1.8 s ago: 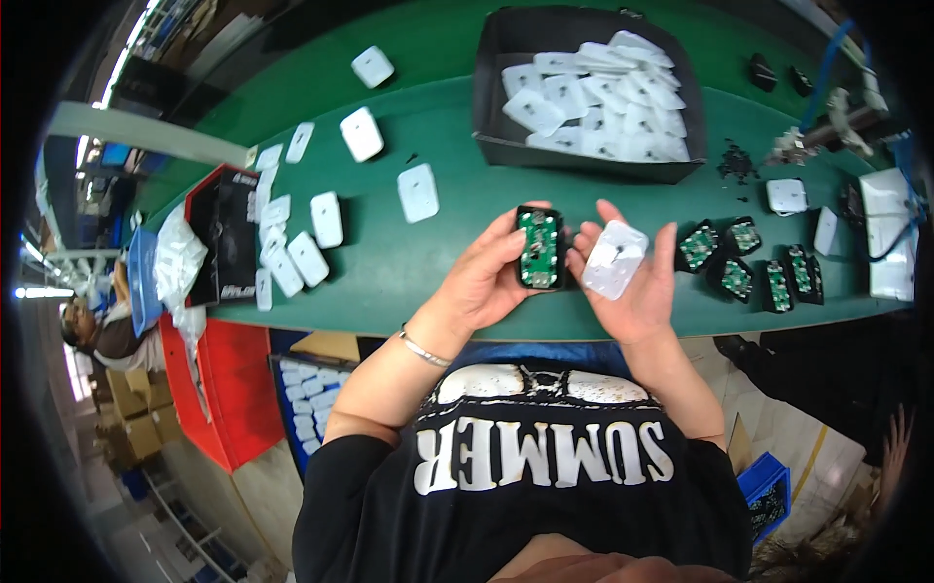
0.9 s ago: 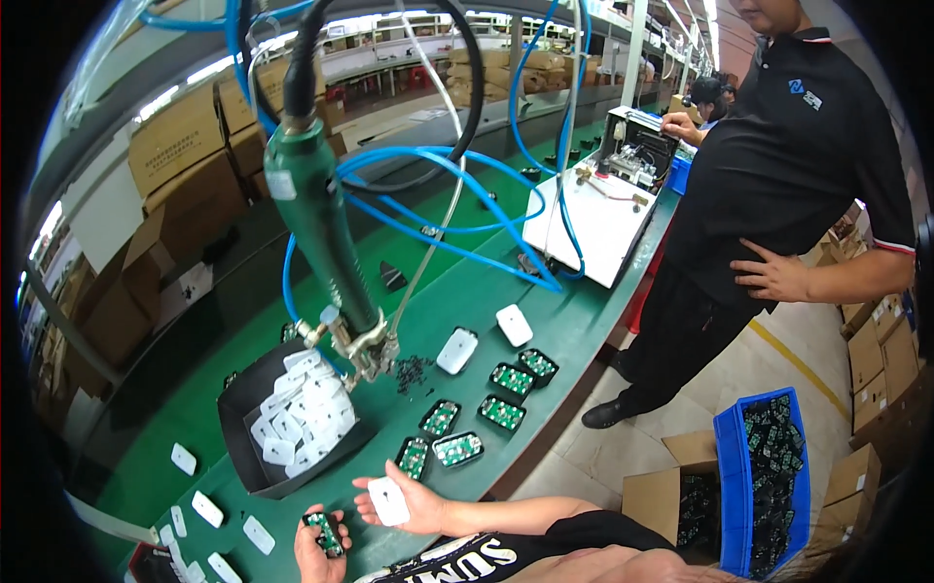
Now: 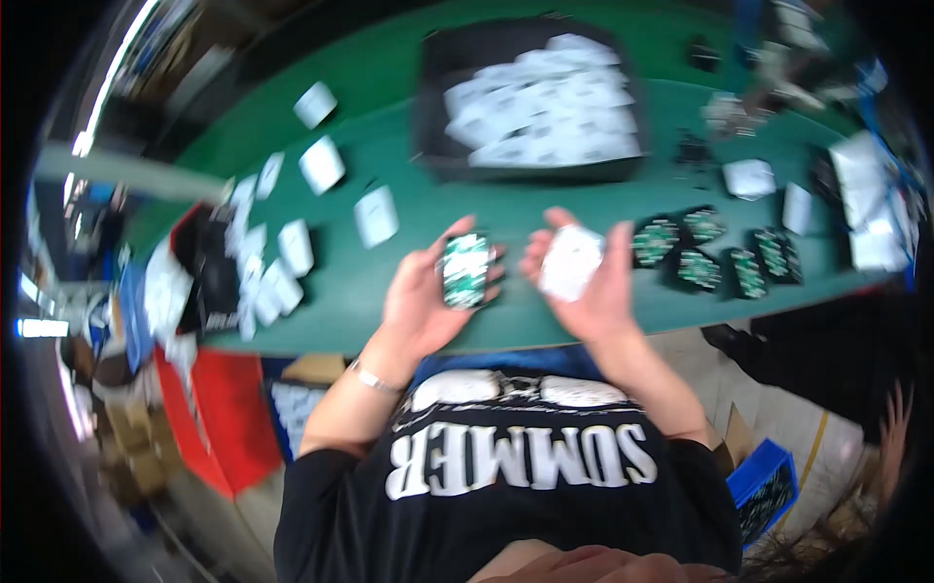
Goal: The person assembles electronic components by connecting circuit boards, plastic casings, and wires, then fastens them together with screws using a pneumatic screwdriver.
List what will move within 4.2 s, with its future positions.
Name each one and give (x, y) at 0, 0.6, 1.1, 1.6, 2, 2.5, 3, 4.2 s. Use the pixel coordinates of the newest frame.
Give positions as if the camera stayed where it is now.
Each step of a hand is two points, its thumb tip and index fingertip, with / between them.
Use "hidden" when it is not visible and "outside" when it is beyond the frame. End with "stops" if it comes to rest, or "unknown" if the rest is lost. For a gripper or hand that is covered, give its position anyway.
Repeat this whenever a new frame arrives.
black casing with circuit board: (466, 270) (439, 289) (493, 268) (491, 274) (478, 279) (471, 291) (480, 293) (488, 292)
white plastic cover plate: (571, 262) (502, 270) (494, 273) (487, 275) (480, 277) (471, 290) (480, 292) (488, 291)
green pneumatic screwdriver: (781, 80) (781, 80) (781, 80) (781, 80) (781, 80) (774, 85) (751, 117) (786, 83)
left hand: (441, 249)/(478, 225) (431, 282)/(436, 238) (508, 294)/(499, 240) (517, 306)/(495, 234) (479, 286)/(479, 229) (468, 289)/(490, 264) (478, 298)/(486, 258) (491, 296)/(494, 261)
right hand: (630, 226)/(558, 216) (573, 220)/(488, 219) (562, 229)/(488, 224) (557, 236)/(501, 223) (758, 246)/(737, 172) unknown

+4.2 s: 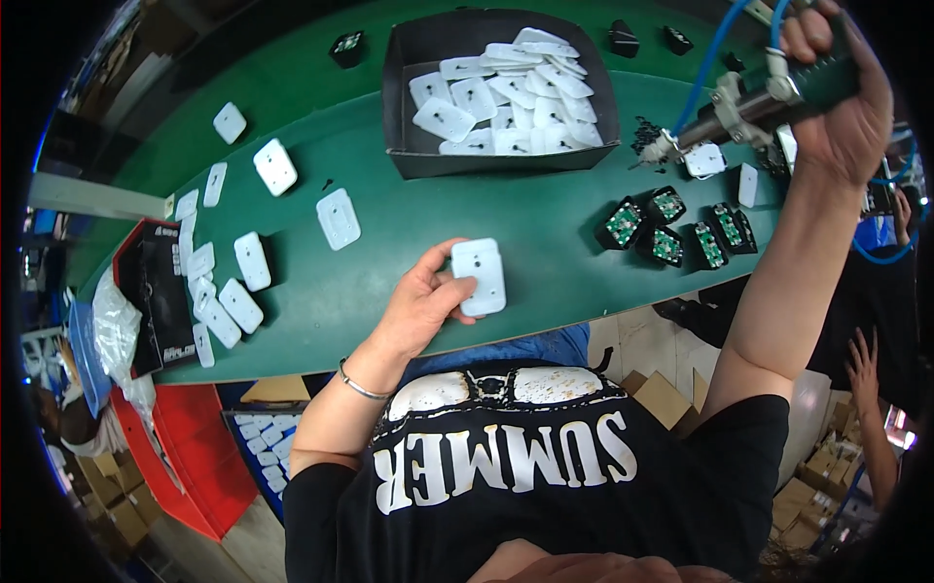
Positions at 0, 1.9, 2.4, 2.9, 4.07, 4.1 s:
green pneumatic screwdriver: (788, 96) (791, 98) (796, 109) (803, 109) (745, 15) (742, 20)
left hand: (483, 282)/(480, 247) (481, 289)/(478, 254) (479, 291)/(478, 255) (485, 288)/(482, 251) (459, 293)/(456, 255) (461, 293)/(457, 254)

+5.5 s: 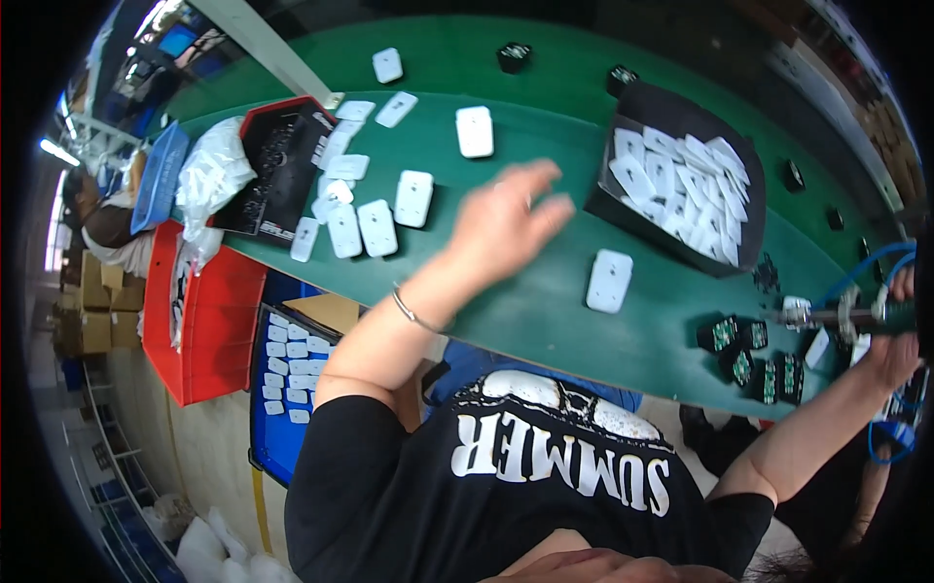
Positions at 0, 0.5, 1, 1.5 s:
green pneumatic screwdriver: (883, 316) (885, 310) (877, 288) (875, 318)
black casing with circuit board: (514, 57) (499, 47) (635, 370) (686, 350)
left hand: (570, 203)/(554, 162) (510, 55)/(490, 46) (594, 385)/(621, 339) (660, 355)/(677, 318)

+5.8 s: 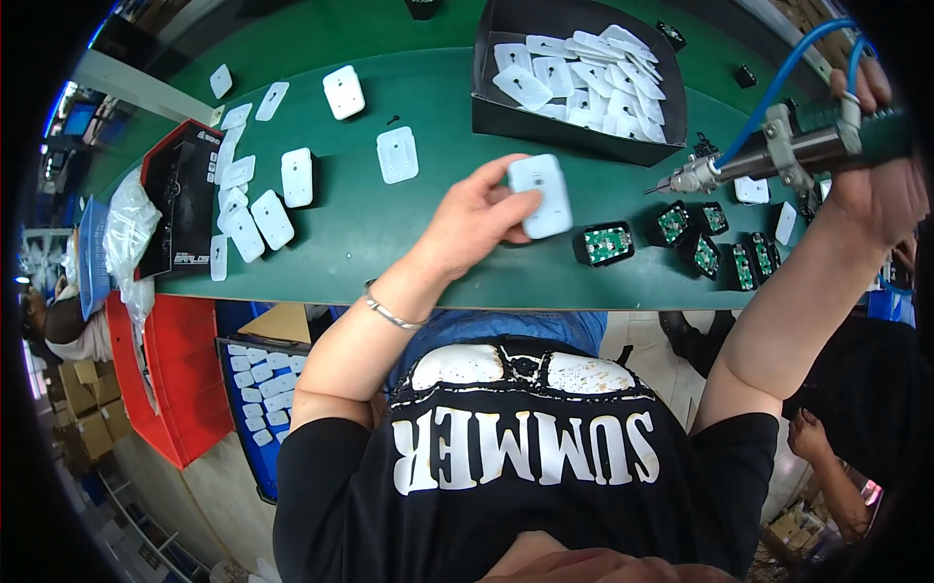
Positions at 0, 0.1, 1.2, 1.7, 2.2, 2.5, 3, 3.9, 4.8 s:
black casing with circuit board: (539, 198) (510, 201) (464, 194) (464, 194) (464, 194) (464, 194) (464, 194) (427, 184) (430, 184)
white plastic cover plate: (540, 195) (512, 198) (464, 192) (464, 192) (464, 192) (464, 192) (464, 192) (428, 182) (431, 183)
black casing with circuit board: (422, 7) (422, 7) (422, 7) (422, 7) (422, 7) (412, 11) (315, 82) (298, 99) (298, 99)
left hand: (541, 198)/(538, 166) (515, 202)/(510, 168) (433, 246)/(417, 196) (423, 283)/(433, 263) (365, 78)/(361, 56) (426, 20)/(404, 2) (323, 98)/(316, 58) (315, 249)/(323, 209) (386, 315)/(385, 291)

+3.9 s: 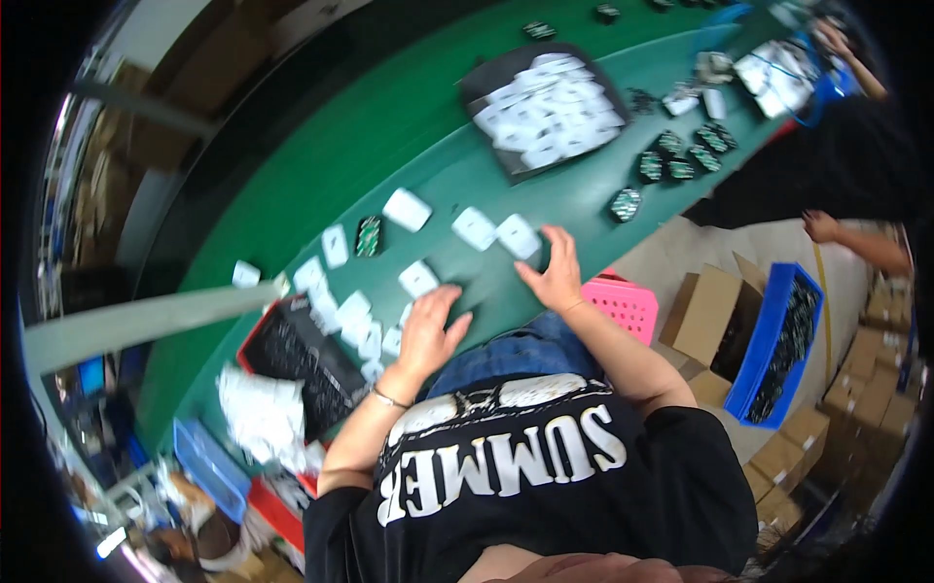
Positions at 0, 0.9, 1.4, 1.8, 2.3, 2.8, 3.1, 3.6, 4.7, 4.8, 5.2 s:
black casing with circuit board: (500, 59) (500, 59) (500, 59) (500, 59) (500, 59) (500, 59) (500, 59) (449, 87) (467, 237) (463, 225) (464, 172)
left hand: (474, 319)/(465, 292) (525, 332)/(516, 317) (506, 323)/(507, 316) (514, 316)/(512, 309) (510, 334)/(507, 320) (519, 330)/(518, 318) (468, 190)/(461, 185) (456, 81)/(453, 90) (496, 244)/(459, 226) (488, 236)/(452, 217) (480, 189)/(462, 159)
right hand: (532, 265)/(557, 229) (598, 353)/(597, 356) (580, 383)/(577, 387) (614, 320)/(611, 317) (780, 148)/(803, 136) (668, 230)/(666, 235) (588, 257)/(591, 265) (573, 266)/(578, 274) (493, 267)/(497, 218) (509, 245)/(514, 200) (535, 155)/(534, 130)

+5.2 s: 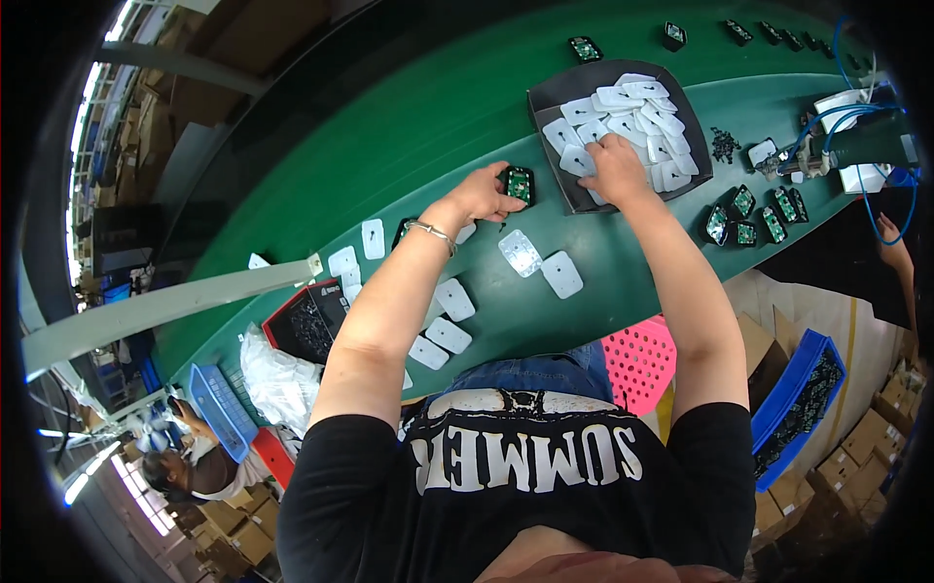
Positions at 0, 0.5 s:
left hand: (530, 208)/(517, 167) (514, 208)/(497, 177)

